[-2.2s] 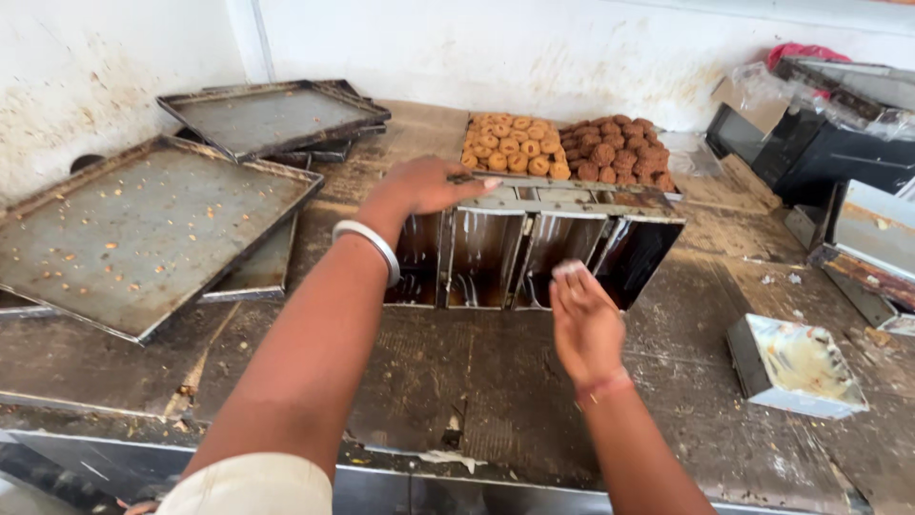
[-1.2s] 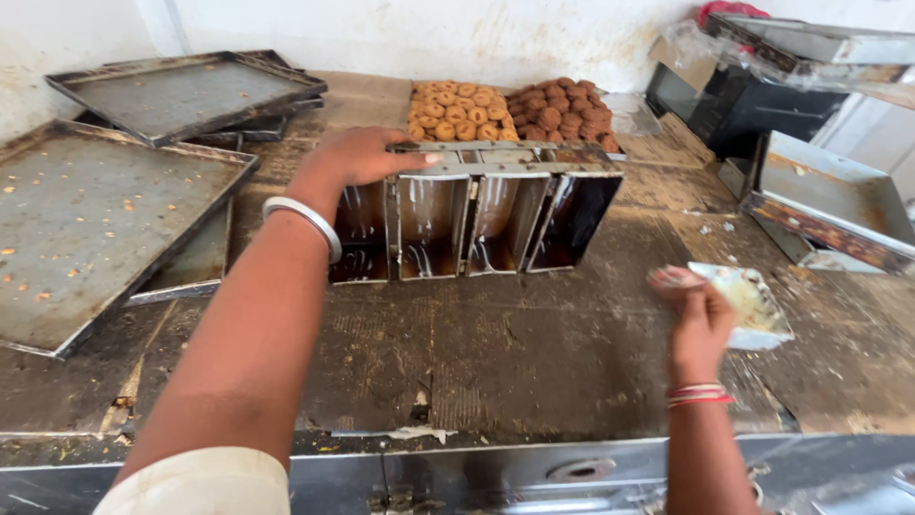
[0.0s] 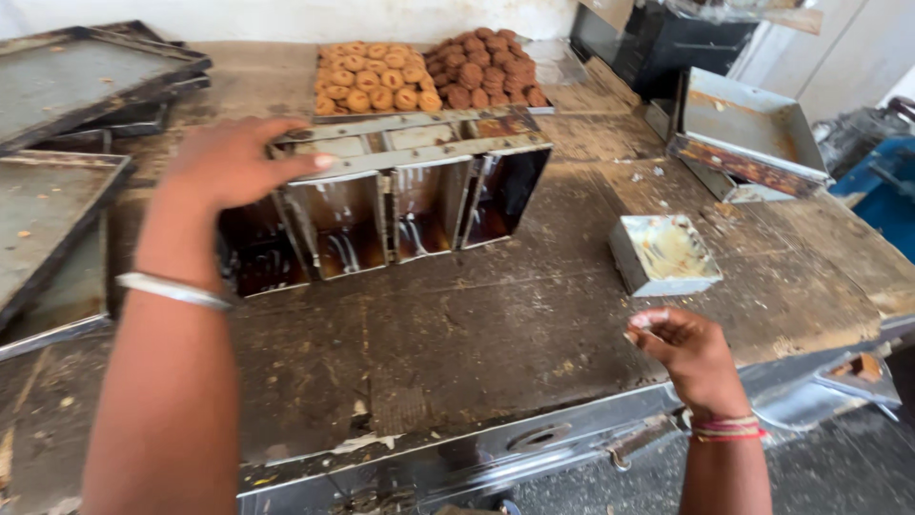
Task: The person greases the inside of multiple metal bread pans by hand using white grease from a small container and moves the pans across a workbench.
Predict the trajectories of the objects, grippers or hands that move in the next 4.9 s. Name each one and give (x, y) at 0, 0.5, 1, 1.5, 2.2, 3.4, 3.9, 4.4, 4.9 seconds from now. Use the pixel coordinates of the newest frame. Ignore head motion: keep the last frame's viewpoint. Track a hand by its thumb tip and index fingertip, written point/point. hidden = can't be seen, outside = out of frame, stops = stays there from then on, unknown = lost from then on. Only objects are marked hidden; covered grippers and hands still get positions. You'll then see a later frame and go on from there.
four-compartment metal bread pan: (379, 197) (353, 211) (336, 216) (353, 210) (421, 205) outside (692, 507) outside outside
left hand: (328, 165)/(303, 122) (313, 173)/(285, 135) (284, 139)/(261, 110) (311, 150)/(277, 113) (391, 277)/(348, 164) outside outside outside (780, 501)/(726, 491)
right hand: (638, 336)/(637, 323) (691, 295)/(685, 303) (698, 243)/(691, 243) (648, 312)/(673, 278) (496, 469)/(507, 423) outside outside outside outside

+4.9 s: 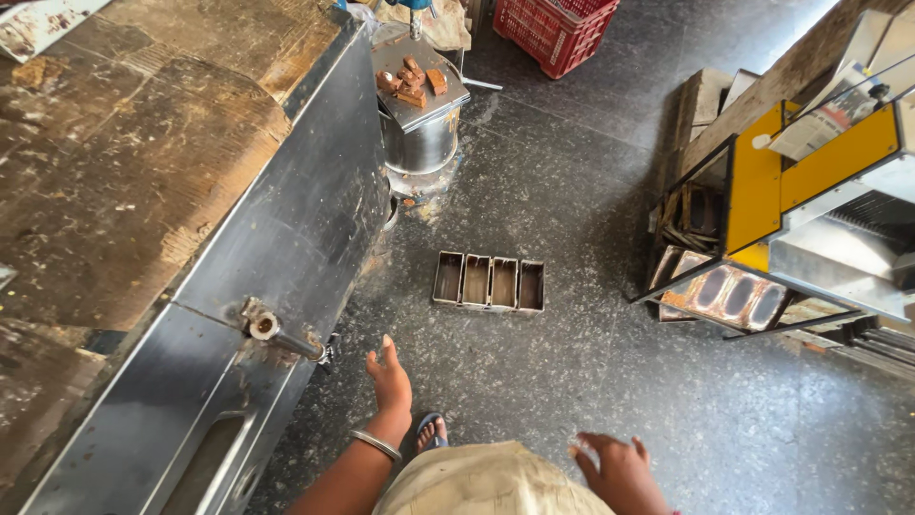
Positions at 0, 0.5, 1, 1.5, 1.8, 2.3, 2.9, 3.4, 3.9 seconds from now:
left hand: (386, 341)/(371, 351) (438, 311)/(441, 301) (464, 268)/(465, 263) (477, 200)/(464, 200) (471, 188)/(460, 191) (499, 181)/(484, 183) (493, 194)/(482, 200) (436, 274)/(429, 268) outside
right hand: (576, 452)/(580, 435) (543, 382)/(550, 368) (579, 301)/(583, 285) (616, 228)/(615, 213) (618, 231)/(615, 214) (619, 230)/(614, 213) (600, 227)/(594, 212) (536, 285)/(524, 270) (359, 407)/(340, 388)

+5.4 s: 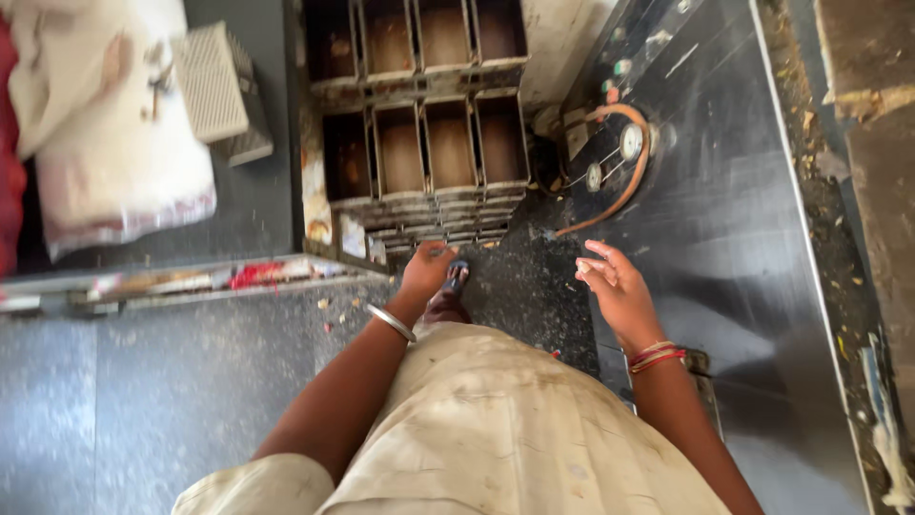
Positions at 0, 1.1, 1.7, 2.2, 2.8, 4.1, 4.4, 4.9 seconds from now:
four-compartment metal bread pan: (425, 150) (467, 160) (826, 253) outside outside outside outside hidden
left hand: (459, 249)/(444, 242) (470, 167)/(473, 171) outside unknown
right hand: (584, 268)/(587, 244) (608, 254)/(621, 237) (710, 394)/(712, 376) outside/(801, 511) outside outside outside outside

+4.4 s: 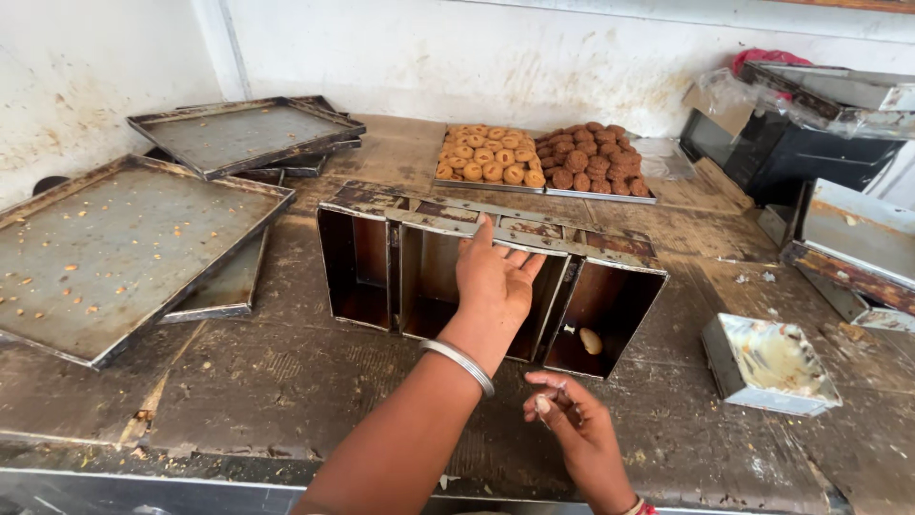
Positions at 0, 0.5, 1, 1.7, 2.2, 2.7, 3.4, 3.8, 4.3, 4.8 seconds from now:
four-compartment metal bread pan: (483, 279) (477, 119) (464, 237) (459, 255) (471, 286) (478, 273) (467, 289) (462, 287) (456, 295) (456, 295)
left hand: (487, 217)/(483, 217) (478, 136)/(461, 107) (445, 232)/(466, 225) (459, 211)/(462, 199) (485, 185)/(495, 182) (470, 244)/(482, 218) (494, 308)/(465, 256) (528, 296)/(474, 251) (553, 439)/(529, 371) (554, 432)/(523, 370)
right hand: (540, 403)/(530, 381) (554, 412)/(546, 392) (567, 413)/(556, 393) (580, 427)/(568, 399) (664, 445)/(660, 411) (650, 451)/(649, 412) (650, 442)/(644, 407) (659, 445)/(623, 406) (781, 396)/(788, 365) (780, 411)/(774, 398)

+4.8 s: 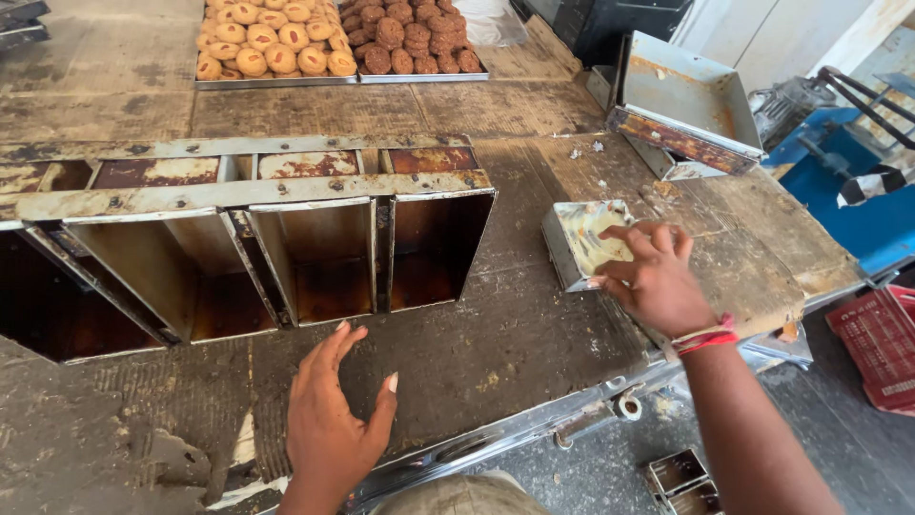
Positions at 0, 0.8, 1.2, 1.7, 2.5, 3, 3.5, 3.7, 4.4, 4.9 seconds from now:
four-compartment metal bread pan: (240, 246) (240, 246) (240, 246) (240, 246) (324, 209) (308, 224) (330, 233) (320, 238) (328, 229) (334, 228)
left hand: (392, 383)/(341, 327) (392, 374)/(352, 326) (400, 379)/(363, 332) (408, 391)/(366, 331) outside outside/(77, 111) (83, 166)/(145, 166) (67, 164)/(133, 174) (58, 171)/(126, 173) (84, 181)/(120, 158)
right hand: (603, 287)/(598, 275) (616, 268)/(615, 259) (633, 278)/(617, 261) (630, 242)/(549, 235) (251, 397)/(166, 395) (101, 455)/(99, 398) outside (32, 354)/(24, 281) (5, 346)/outside outside

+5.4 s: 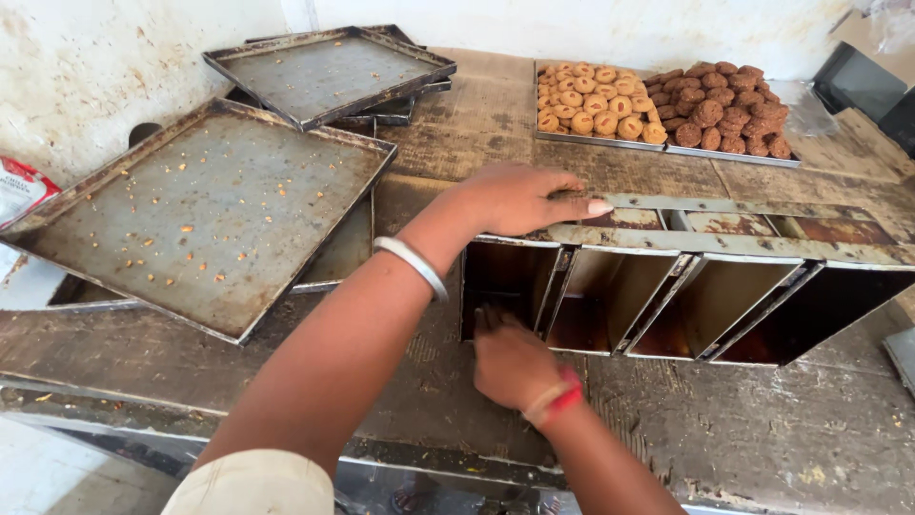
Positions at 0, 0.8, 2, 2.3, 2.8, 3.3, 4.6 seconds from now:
four-compartment metal bread pan: (672, 279) (647, 281) (634, 270) (628, 278) (627, 274) (620, 273) (600, 276)
left hand: (602, 213)/(577, 192) (593, 213)/(577, 191) (606, 228)/(586, 176) (607, 229)/(581, 174) (596, 220)/(572, 170) (588, 218)/(567, 167) (567, 216)/(549, 167)
right hand: (481, 358)/(488, 354) (525, 325)/(558, 304) (725, 327)/(716, 326) (656, 309)/(656, 253) (649, 318)/(654, 270) (614, 344)/(647, 299) (841, 305)/(737, 277)

